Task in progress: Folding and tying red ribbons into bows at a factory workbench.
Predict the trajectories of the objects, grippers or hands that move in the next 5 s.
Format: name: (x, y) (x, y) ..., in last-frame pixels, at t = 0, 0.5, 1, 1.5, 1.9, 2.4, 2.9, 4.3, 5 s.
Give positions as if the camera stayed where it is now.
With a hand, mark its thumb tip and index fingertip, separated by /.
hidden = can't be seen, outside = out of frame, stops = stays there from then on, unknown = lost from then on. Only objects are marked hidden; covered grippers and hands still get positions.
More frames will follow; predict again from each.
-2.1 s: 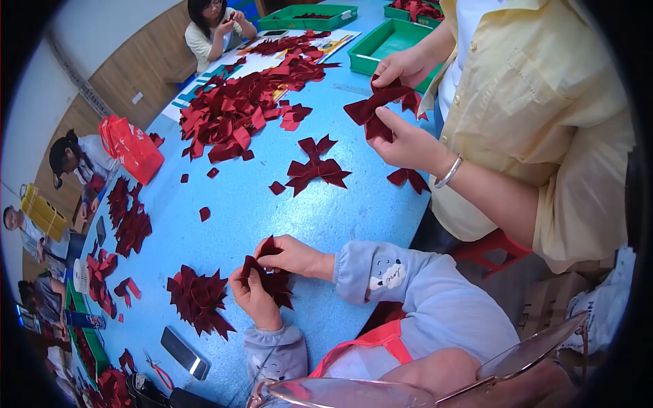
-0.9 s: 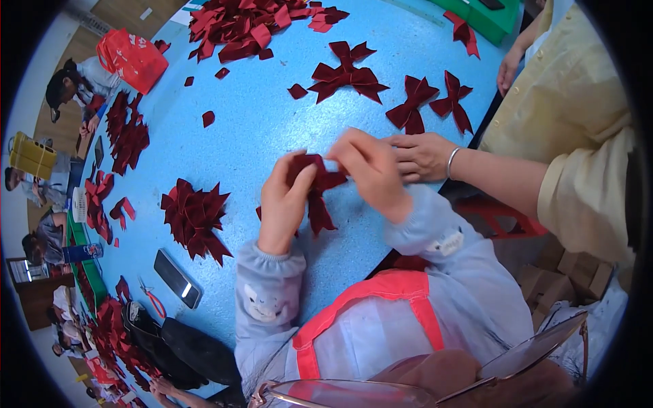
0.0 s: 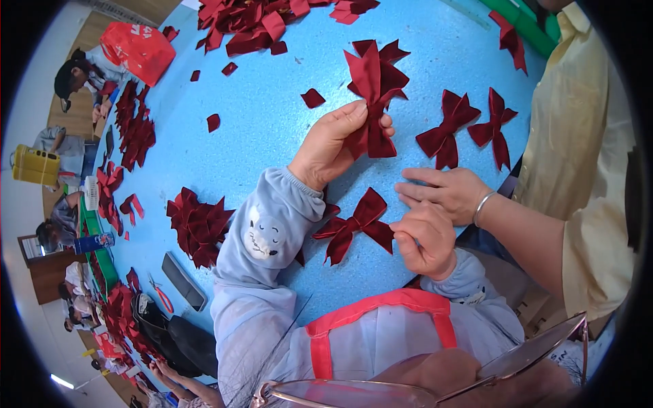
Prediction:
dark red velvet bow: (356, 225) (356, 225) (356, 225) (357, 228) (353, 240) (387, 287) (387, 294) (394, 265) (397, 255)
dark red velvet bow: (373, 106) (373, 115) (373, 122) (362, 113) stops
right hand: (398, 231)/(400, 227) (383, 214)/(382, 209) (379, 222)/(377, 218) (390, 249)/(390, 249) (406, 283)/(407, 286) (401, 342)/(410, 343) (404, 368)/(411, 373) (438, 305)/(437, 298) (439, 276)/(429, 274)

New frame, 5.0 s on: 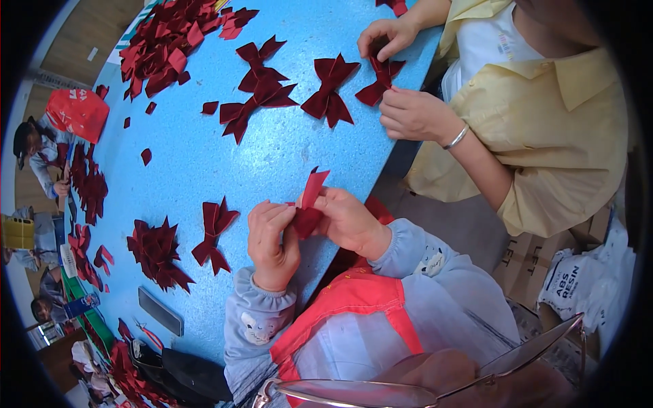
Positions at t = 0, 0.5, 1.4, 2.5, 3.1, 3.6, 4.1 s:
dark red velvet bow: (307, 210) (295, 203) (283, 200) stops
left hand: (293, 223)/(297, 211) (291, 213)/(286, 203) (281, 214)/(278, 202) (280, 217)/(277, 204) unknown
right hand: (313, 198)/(303, 201) (308, 194)/(297, 195) (296, 197)/(286, 190) stops

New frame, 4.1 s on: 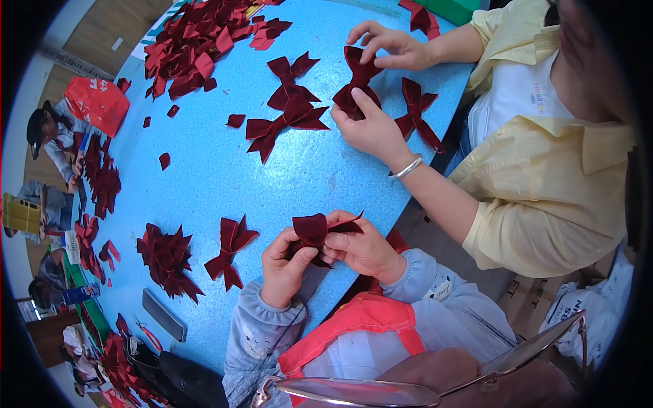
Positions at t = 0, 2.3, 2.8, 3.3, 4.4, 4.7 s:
dark red velvet bow: (318, 236) (318, 236) (318, 236) (310, 244) (302, 251) (292, 235)
right hand: (332, 237)/(322, 227) (332, 238)/(323, 228) (331, 237)/(322, 227) (325, 234)/(315, 233) (318, 236)/(304, 237) (320, 223)/(305, 230)

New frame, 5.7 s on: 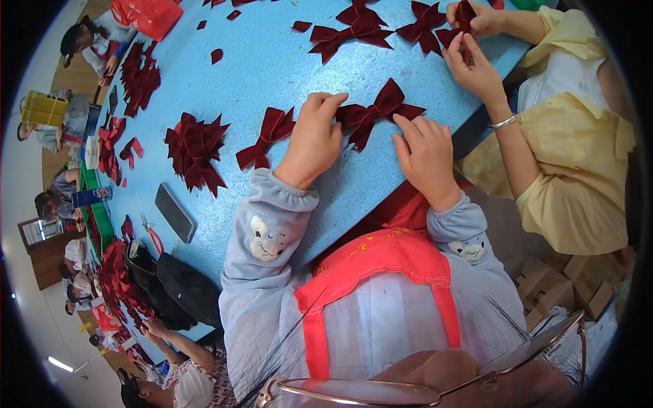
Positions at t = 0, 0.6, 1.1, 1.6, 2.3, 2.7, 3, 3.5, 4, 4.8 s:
dark red velvet bow: (373, 112) (371, 111) (365, 111) (368, 111) (383, 116) (378, 122) (385, 118) (397, 111) (368, 129) (264, 132)
left hand: (343, 124)/(346, 102) (354, 133)/(363, 118) (362, 133)/(360, 116) (363, 129)/(351, 128) (364, 116)/(361, 119) (359, 122)/(356, 122) (365, 121)/(367, 118) (388, 108)/(390, 105) (301, 151)/(318, 148) (197, 76)/(202, 74)
right hand: (402, 136)/(402, 117) (400, 133)/(398, 116) (384, 117)/(379, 100) (393, 116)/(389, 100) (386, 99)/(372, 100) (380, 125)/(374, 101) (397, 126)/(392, 97) (409, 113)/(408, 101) (365, 122)/(357, 115) (369, 137)/(364, 131)

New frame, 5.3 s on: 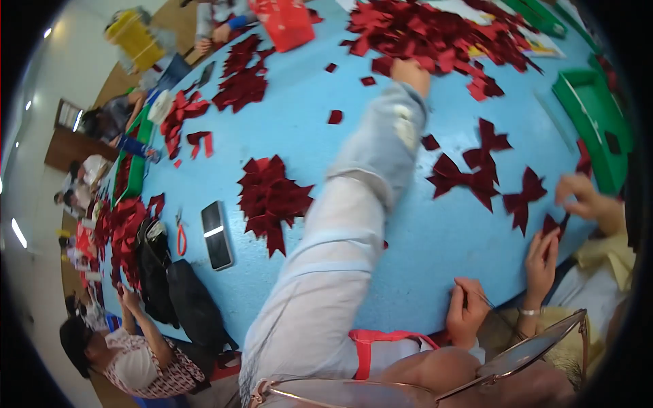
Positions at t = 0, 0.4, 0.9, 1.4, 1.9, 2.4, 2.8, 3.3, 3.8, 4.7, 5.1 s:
long red velvet ribbon strip: hidden (447, 23) outside outside outside hidden outside (470, 374) (461, 366) (463, 355) (470, 367)
right hand: (463, 291)/(462, 285) (455, 360)/(454, 357) outside outside outside unknown

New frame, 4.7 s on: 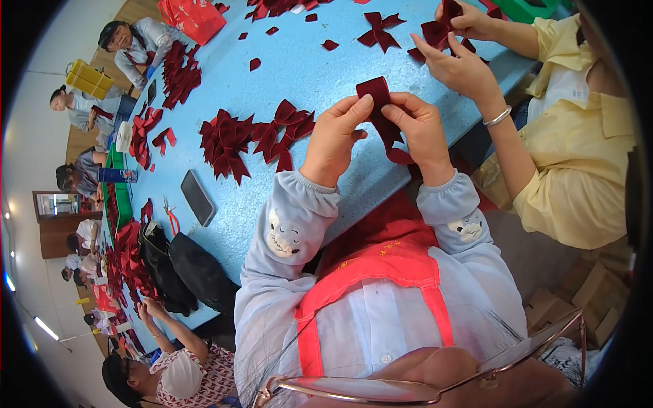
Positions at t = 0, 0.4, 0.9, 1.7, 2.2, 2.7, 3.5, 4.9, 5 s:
long red velvet ribbon strip: (382, 114) (377, 102) (390, 77) (387, 66) (389, 88) (391, 121) (384, 123) (373, 120) (374, 118)
left hand: (364, 96)/(376, 101) (362, 77)/(368, 79) (380, 55)/(386, 60) (376, 51)/(381, 54) (373, 74)/(384, 79) (378, 109)/(390, 114) (375, 117)/(375, 112) (372, 110)/(379, 106) (372, 108)/(378, 105)
right hand: (388, 109)/(383, 99) (388, 131)/(378, 109) (396, 103)/(387, 88) (413, 86)/(403, 68) (408, 94)/(404, 89) (403, 109)/(404, 100) (398, 110)/(388, 108) (400, 121)/(389, 110) (402, 117)/(393, 103)

